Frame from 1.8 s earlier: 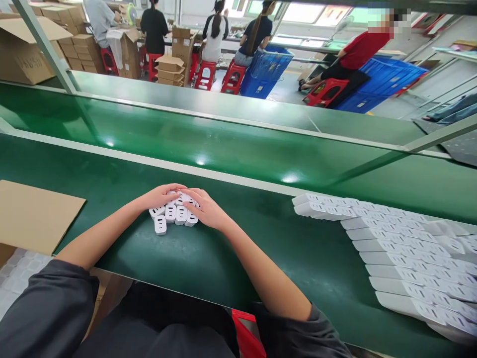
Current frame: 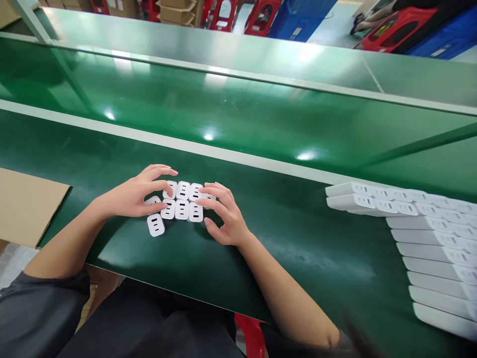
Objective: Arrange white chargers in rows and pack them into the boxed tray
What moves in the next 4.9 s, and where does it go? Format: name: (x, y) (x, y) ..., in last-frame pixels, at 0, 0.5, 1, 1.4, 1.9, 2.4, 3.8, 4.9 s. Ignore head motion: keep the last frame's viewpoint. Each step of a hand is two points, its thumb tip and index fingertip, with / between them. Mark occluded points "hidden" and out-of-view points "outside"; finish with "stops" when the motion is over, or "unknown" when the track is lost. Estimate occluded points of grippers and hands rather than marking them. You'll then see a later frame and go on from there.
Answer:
white charger shell: (171, 189) (171, 189) (171, 189) (171, 189) (171, 189) (171, 189) (171, 191) (161, 202)
white charger shell: (183, 190) (183, 190) (183, 190) (183, 190) (183, 190) (183, 190) (183, 193) (172, 195)
white charger shell: (208, 197) (208, 197) (208, 197) (208, 197) (208, 197) (208, 197) (208, 202) (219, 214)
white charger shell: (153, 203) (153, 203) (153, 203) (153, 203) (147, 209) (130, 222) (162, 236) (162, 236)
white charger shell: (156, 225) (156, 225) (156, 225) (156, 225) (157, 221) (157, 218) (177, 239) (177, 239)
white charger shell: (168, 209) (167, 212) (166, 213) (164, 213) (169, 208) (171, 209) (192, 236) (192, 236)
white charger shell: (182, 210) (180, 212) (179, 213) (178, 213) (183, 209) (184, 210) (207, 242) (207, 242)
white charger shell: (196, 212) (190, 224) (205, 219) (192, 218) (197, 215) (197, 216) (222, 252) (222, 252)
left hand: (165, 205)/(170, 199) (167, 208)/(177, 205) (166, 205)/(181, 207) (154, 191)/(164, 191) (146, 203)/(158, 201) (134, 228)/(143, 199) (184, 207)/(181, 186) (159, 207)/(181, 191)
right hand: (207, 218)/(194, 205) (209, 234)/(189, 228) (216, 238)/(204, 216) (186, 245)/(169, 225) (164, 239)/(157, 218) (163, 238)/(157, 217) (212, 201)/(203, 190) (215, 213)/(222, 203)

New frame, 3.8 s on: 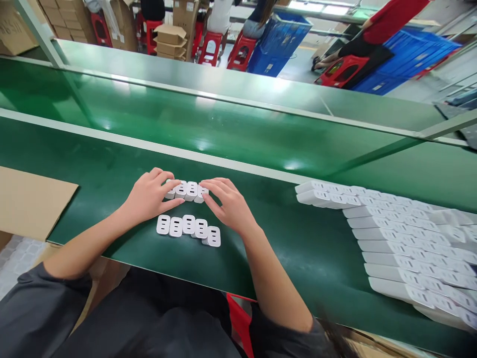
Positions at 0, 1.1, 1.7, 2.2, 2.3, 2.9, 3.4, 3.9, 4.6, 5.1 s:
white charger shell: (171, 189) (162, 198) (160, 198) (164, 198) (165, 199) (165, 200) (165, 201) (167, 197) stops
white charger shell: (181, 190) (172, 191) (171, 196) (175, 196) (176, 197) (176, 199) (175, 200) (178, 198) stops
white charger shell: (192, 191) (192, 190) (193, 190) (195, 196) (192, 196) (188, 197) (187, 201) (189, 200) (189, 200) (191, 193)
white charger shell: (202, 193) (211, 200) (211, 204) (211, 204) (211, 204) (208, 210) (199, 201) stops
left hand: (183, 199)/(179, 184) (161, 200)/(180, 187) (175, 205)/(182, 191) (177, 204)/(181, 188) (178, 207)/(183, 189) (188, 206)/(189, 190) (186, 212)/(191, 190) (171, 175)/(178, 177) (172, 174)/(179, 181) (173, 174)/(180, 182)
right hand: (205, 194)/(198, 186) (208, 205)/(213, 197) (200, 205)/(193, 194) (200, 209)/(193, 197) (199, 211)/(193, 195) (207, 214)/(201, 201) (205, 196)/(197, 193) (216, 185)/(205, 188) (214, 187)/(204, 191) (203, 206)/(189, 199)

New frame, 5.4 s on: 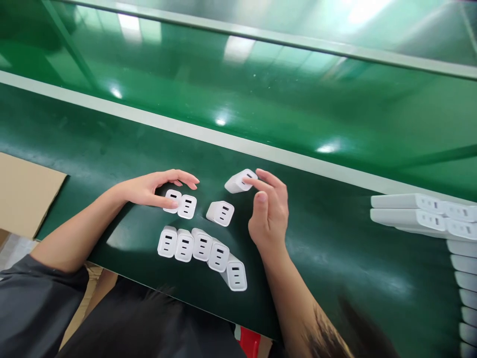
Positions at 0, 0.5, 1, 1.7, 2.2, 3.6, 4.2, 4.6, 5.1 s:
white charger shell: (172, 201) (175, 161) (200, 168) stops
white charger shell: (241, 181) (244, 183) (215, 176) stops
white charger shell: (236, 274) (236, 274) (236, 274) (236, 274) (236, 274) (239, 266) (244, 247) (242, 191) (233, 183)
left hand: (179, 205)/(198, 184) (178, 158)/(176, 149) (189, 169)/(197, 154) (192, 228)/(184, 219) (193, 259)/(202, 239) (189, 270)/(214, 253) (188, 268)/(209, 251) (192, 243)/(202, 224) (176, 190)/(191, 188)
right hand: (261, 193)/(242, 181) (249, 191)/(237, 177) (236, 195)/(225, 172) (233, 238)/(232, 237) (228, 265)/(223, 242) (236, 266)/(236, 255) (243, 247)/(244, 240) (255, 185)/(254, 175) (241, 195)/(237, 186)

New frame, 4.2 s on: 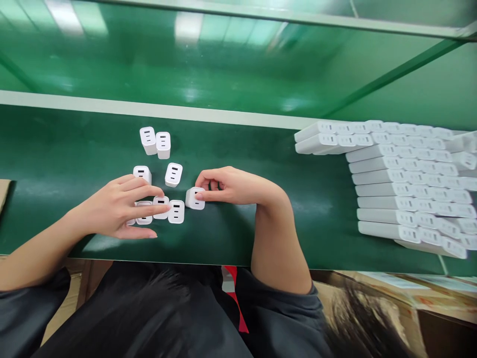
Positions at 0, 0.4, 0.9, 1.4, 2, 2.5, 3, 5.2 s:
white charger shell: (142, 175) (142, 175) (142, 175) (151, 178) (155, 182) (176, 174) (178, 174) (169, 189)
white charger shell: (174, 174) (174, 174) (174, 174) (165, 176) (172, 175) (193, 170) (195, 171) (182, 194)
white charger shell: (161, 207) (161, 208) (161, 208) (161, 208) (161, 208) (161, 208) (164, 206) (145, 182)
white charger shell: (176, 211) (176, 211) (176, 211) (176, 211) (176, 211) (176, 211) (176, 214) (157, 189)
white charger shell: (195, 198) (188, 153) (178, 148) stops
left hand: (154, 231)/(168, 211) (150, 207)/(156, 189) (126, 165)/(141, 162) (146, 175)/(151, 166) (141, 169)/(149, 159) (159, 246)/(169, 193) (175, 221)/(170, 198) (155, 197)/(143, 164)
right hand: (194, 198)/(200, 196) (194, 145)/(196, 138) (184, 156)/(182, 150) (167, 176)/(162, 165) (167, 185)/(154, 184) (185, 174)/(177, 176) (185, 174)/(178, 177) unknown

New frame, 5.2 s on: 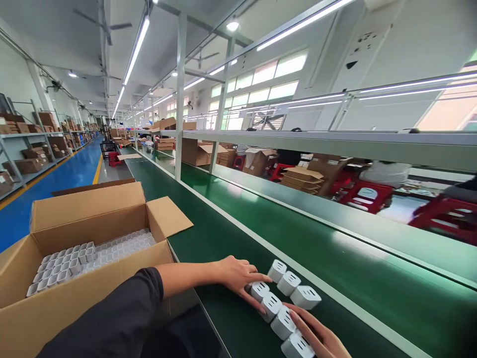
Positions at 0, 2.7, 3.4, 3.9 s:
white charger shell: hidden (118, 244) (118, 250) (122, 268)
white charger shell: hidden (118, 236) (122, 243) (123, 264)
white charger shell: (259, 291) (118, 226) (121, 233) (119, 253)
white charger shell: (271, 306) (118, 217) (123, 225) (118, 246)
left hand: (264, 310)/(271, 279) (113, 217)/(119, 225) (119, 222)/(130, 231) (43, 238)/(29, 232)

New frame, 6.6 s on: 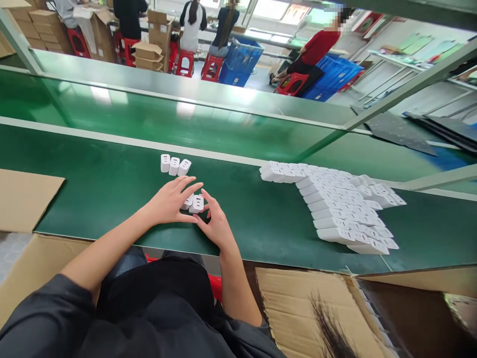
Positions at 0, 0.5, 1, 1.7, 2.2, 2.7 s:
white charger shell: (187, 202) (157, 219) (121, 240) outside outside outside
white charger shell: (197, 204) (155, 201) (111, 224) (1, 322) outside outside
left hand: (198, 219)/(202, 186) (141, 181)/(169, 191) (85, 215)/(118, 214) outside outside/(10, 345) outside/(8, 346)
right hand: (197, 214)/(202, 189) (199, 211)/(193, 198) (126, 242)/(115, 235) outside outside outside

